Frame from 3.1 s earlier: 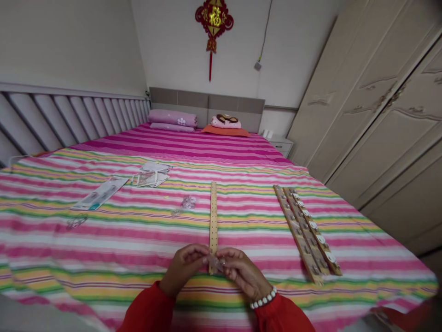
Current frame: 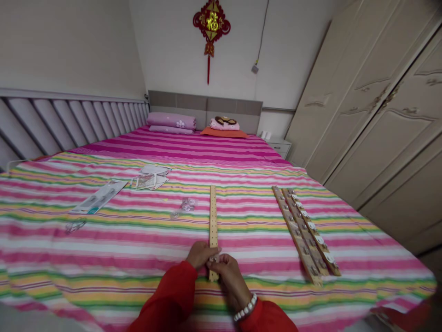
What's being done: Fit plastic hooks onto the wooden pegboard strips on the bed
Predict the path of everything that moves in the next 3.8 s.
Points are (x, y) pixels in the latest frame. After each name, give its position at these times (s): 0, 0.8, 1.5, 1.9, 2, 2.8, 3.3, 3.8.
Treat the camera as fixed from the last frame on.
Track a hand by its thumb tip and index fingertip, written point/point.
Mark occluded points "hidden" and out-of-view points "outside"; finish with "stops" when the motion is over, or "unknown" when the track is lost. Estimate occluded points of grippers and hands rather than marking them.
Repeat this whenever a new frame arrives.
clear plastic hook: hidden hidden (191, 226) (212, 248) (214, 252) (213, 241) (213, 236) (213, 237)
left hand: (220, 250)/(210, 256) (184, 217)/(181, 219) (184, 233)/(188, 233) (202, 252)/(207, 253) (203, 254)/(209, 257) (213, 238)/(209, 233) (213, 233)/(212, 229) (212, 234)/(212, 229)
right hand: (209, 264)/(216, 263) (220, 259)/(217, 260) (223, 250)/(222, 254) (223, 241)/(220, 252) (223, 244)/(221, 252) (218, 244)/(220, 243) stops

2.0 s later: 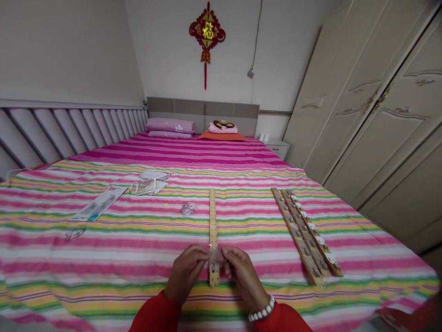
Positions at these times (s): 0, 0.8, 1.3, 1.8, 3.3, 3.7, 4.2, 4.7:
clear plastic hook: (214, 255) (213, 244) stops
left hand: (204, 258)/(209, 261) (214, 242)/(209, 237) (214, 237)/(213, 232) (212, 237)/(212, 233) (213, 245)/(212, 235) stops
right hand: (223, 248)/(222, 256) (218, 248)/(220, 246) (217, 244)/(219, 244) (218, 246)/(219, 246) (216, 246)/(213, 232) (216, 248)/(211, 233) (216, 247)/(213, 232) (217, 256)/(212, 243)

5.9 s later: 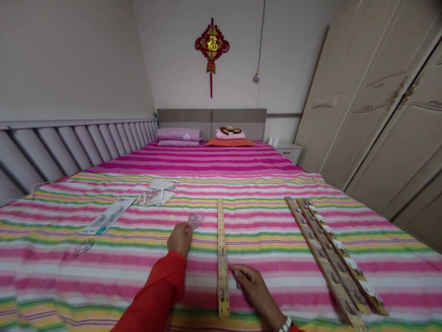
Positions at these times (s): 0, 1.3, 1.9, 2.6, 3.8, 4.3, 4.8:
clear plastic hook: (194, 222) (227, 268) (223, 265) (222, 237) (222, 239) stops
left hand: (189, 227)/(190, 228) (213, 272)/(221, 268) (217, 260)/(216, 258) (221, 237)/(219, 240) (220, 240)/(216, 238) (220, 243)/(213, 239) (221, 244)/(214, 239)
right hand: (233, 269)/(229, 271) (237, 258)/(235, 275) (231, 259)/(229, 263) (226, 234)/(227, 235) (225, 234)/(226, 236) (221, 232)/(227, 237) (219, 231)/(228, 235)

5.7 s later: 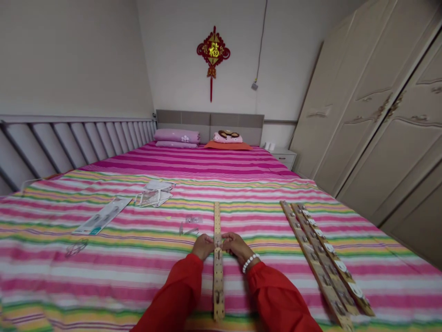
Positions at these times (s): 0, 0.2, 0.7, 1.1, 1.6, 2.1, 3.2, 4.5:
clear plastic hook: (181, 230) (181, 230) (180, 229) (176, 224) (210, 230) (219, 226) stops
left hand: (218, 246)/(211, 242) (217, 246)/(211, 243) (185, 231)/(179, 233) (180, 225)/(176, 228) (210, 231)/(207, 234) (220, 222)/(218, 225) (217, 223)/(216, 222) (217, 230)/(212, 223)
right hand: (220, 246)/(222, 238) (224, 245)/(224, 236) (225, 239)/(225, 236) (226, 238)/(226, 236) (231, 232)/(229, 235) (224, 225)/(224, 227) (221, 226)/(223, 227) (219, 226)/(215, 222)

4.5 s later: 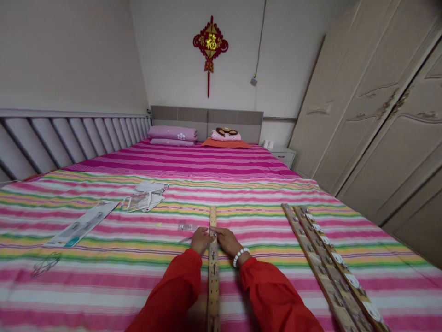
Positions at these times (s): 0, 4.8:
left hand: (213, 238)/(208, 230) (174, 270)/(172, 249)
right hand: (215, 234)/(210, 229) (228, 254)/(228, 254)

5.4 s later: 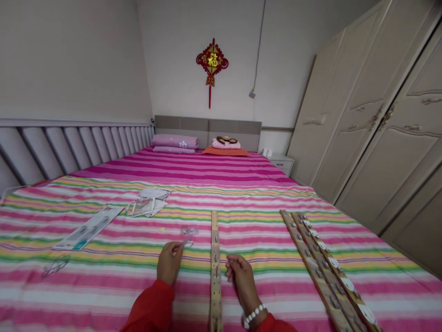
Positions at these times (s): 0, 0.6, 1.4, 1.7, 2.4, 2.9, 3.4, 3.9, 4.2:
clear plastic hook: (188, 243) (198, 252) (190, 281) (186, 287) (209, 255) (216, 232) stops
left hand: (183, 245)/(182, 247) (199, 240)/(198, 243) (189, 269)/(188, 268) (185, 274)/(185, 274) (214, 242)/(211, 247) (217, 227)/(213, 229) (216, 228)/(214, 229) (214, 231)/(212, 229) (214, 231)/(212, 229)
right hand: (229, 258)/(228, 258) (225, 251)/(224, 252) (210, 277)/(226, 243) (215, 286)/(227, 247) (212, 257)/(214, 258) (220, 232)/(220, 234) (219, 231)/(220, 231) (218, 232)/(220, 233) (217, 232)/(217, 226)

